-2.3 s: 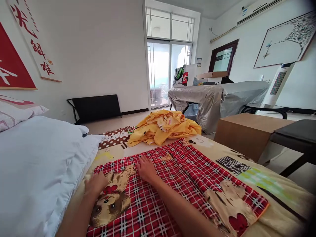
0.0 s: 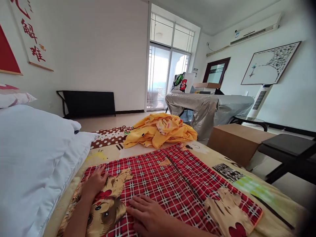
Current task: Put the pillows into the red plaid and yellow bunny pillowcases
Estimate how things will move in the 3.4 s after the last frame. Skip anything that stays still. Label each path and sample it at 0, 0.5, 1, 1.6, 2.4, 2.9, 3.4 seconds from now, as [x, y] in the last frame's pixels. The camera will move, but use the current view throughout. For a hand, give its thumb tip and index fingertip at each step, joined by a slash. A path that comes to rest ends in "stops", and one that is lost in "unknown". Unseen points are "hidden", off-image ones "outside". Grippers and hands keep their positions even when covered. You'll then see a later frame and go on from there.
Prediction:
left hand: [105, 173]/[104, 167] [122, 171]/[122, 165] [221, 225]/[222, 220] [218, 221]/[215, 216] [191, 182]/[194, 183] [191, 185]/[188, 187] [186, 180]/[187, 174]

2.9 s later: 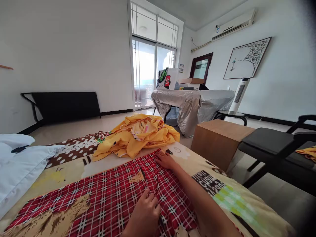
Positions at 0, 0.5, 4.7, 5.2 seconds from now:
left hand: [160, 210]/[158, 211] [155, 202]/[159, 192] unknown
right hand: [155, 160]/[155, 155] [146, 166]/[144, 160] [151, 200]/[146, 184] [187, 173]/[165, 169]

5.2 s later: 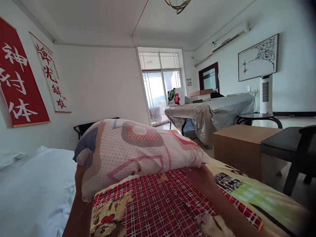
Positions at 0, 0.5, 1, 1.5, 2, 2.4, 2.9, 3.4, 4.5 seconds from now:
pink and grey patterned pillow: [138, 150] [187, 172] [179, 185] [189, 172] [205, 174] [191, 168] [178, 170] [179, 181] [174, 180]
right hand: [194, 162]/[180, 163] [241, 151]/[248, 144] [152, 152]/[156, 156] [139, 200]/[142, 182] [158, 204]/[149, 190] [154, 189]/[149, 181] [155, 177]/[158, 178] [154, 195]/[155, 195] [176, 202]/[152, 178]

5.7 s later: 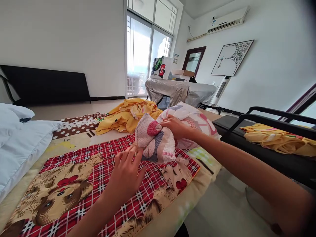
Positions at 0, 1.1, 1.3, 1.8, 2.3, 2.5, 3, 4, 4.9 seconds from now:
red plaid pillowcase with puppy print: [101, 184] [114, 176] [115, 176] [108, 180] [105, 181] [101, 183] [99, 180] [95, 179] [85, 176]
pink and grey patterned pillow: [178, 130] [189, 134] [187, 134] [180, 134] [175, 136] [172, 136] [174, 136] [153, 125] [172, 131]
left hand: [144, 165]/[143, 152] [149, 154]/[145, 155] [149, 155]/[145, 155] [144, 155]/[141, 155] [142, 154]/[140, 158] [135, 152]/[133, 156] [132, 141]/[132, 145] [133, 138]/[133, 142] [136, 137]/[135, 137]
right hand: [160, 133]/[160, 131] [164, 137]/[162, 137] [163, 137]/[163, 137] [166, 132]/[166, 132] unknown

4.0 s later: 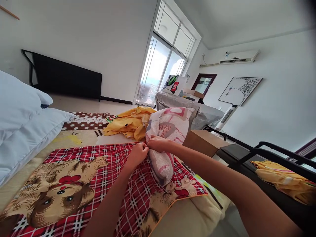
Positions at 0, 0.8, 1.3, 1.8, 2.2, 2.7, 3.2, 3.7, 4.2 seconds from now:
red plaid pillowcase with puppy print: [106, 186] [104, 181] [114, 181] [114, 179] [112, 182] [111, 181] [110, 180] [113, 177] [118, 180]
pink and grey patterned pillow: [167, 138] [186, 149] [192, 154] [189, 158] [186, 162] [184, 168] [183, 166] [182, 166] [189, 167]
left hand: [146, 148]/[147, 152] [155, 149]/[152, 148] [164, 151]/[159, 148] [163, 153]/[161, 150] [159, 157]/[160, 154] [157, 162]/[153, 165] [158, 162]/[153, 164] [159, 161]/[156, 165] [166, 175]/[158, 179]
right hand: [154, 148]/[152, 150] [154, 150]/[156, 148] [153, 160]/[149, 156] unknown

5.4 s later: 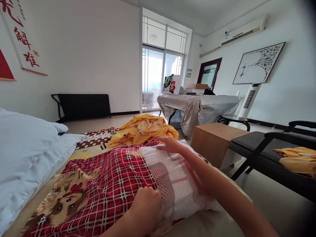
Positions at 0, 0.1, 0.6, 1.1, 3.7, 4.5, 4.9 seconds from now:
red plaid pillowcase with puppy print: [101, 191] [102, 188] [97, 189] [99, 192] [110, 193] [99, 184] [97, 182]
pink and grey patterned pillow: [173, 181] [174, 181] [187, 188] [187, 190] [188, 196] [189, 187] [186, 188]
left hand: [158, 200]/[156, 203] [159, 210]/[156, 210] [145, 161]/[141, 154] [141, 149]/[139, 152] [164, 217]/[161, 223] [154, 153]/[154, 157] [165, 148]/[163, 157]
right hand: [156, 149]/[154, 142] [155, 145]/[154, 140] [161, 162]/[155, 149] [160, 168]/[155, 165] [155, 152]/[159, 153] [166, 173]/[167, 179] [165, 169]/[170, 176]

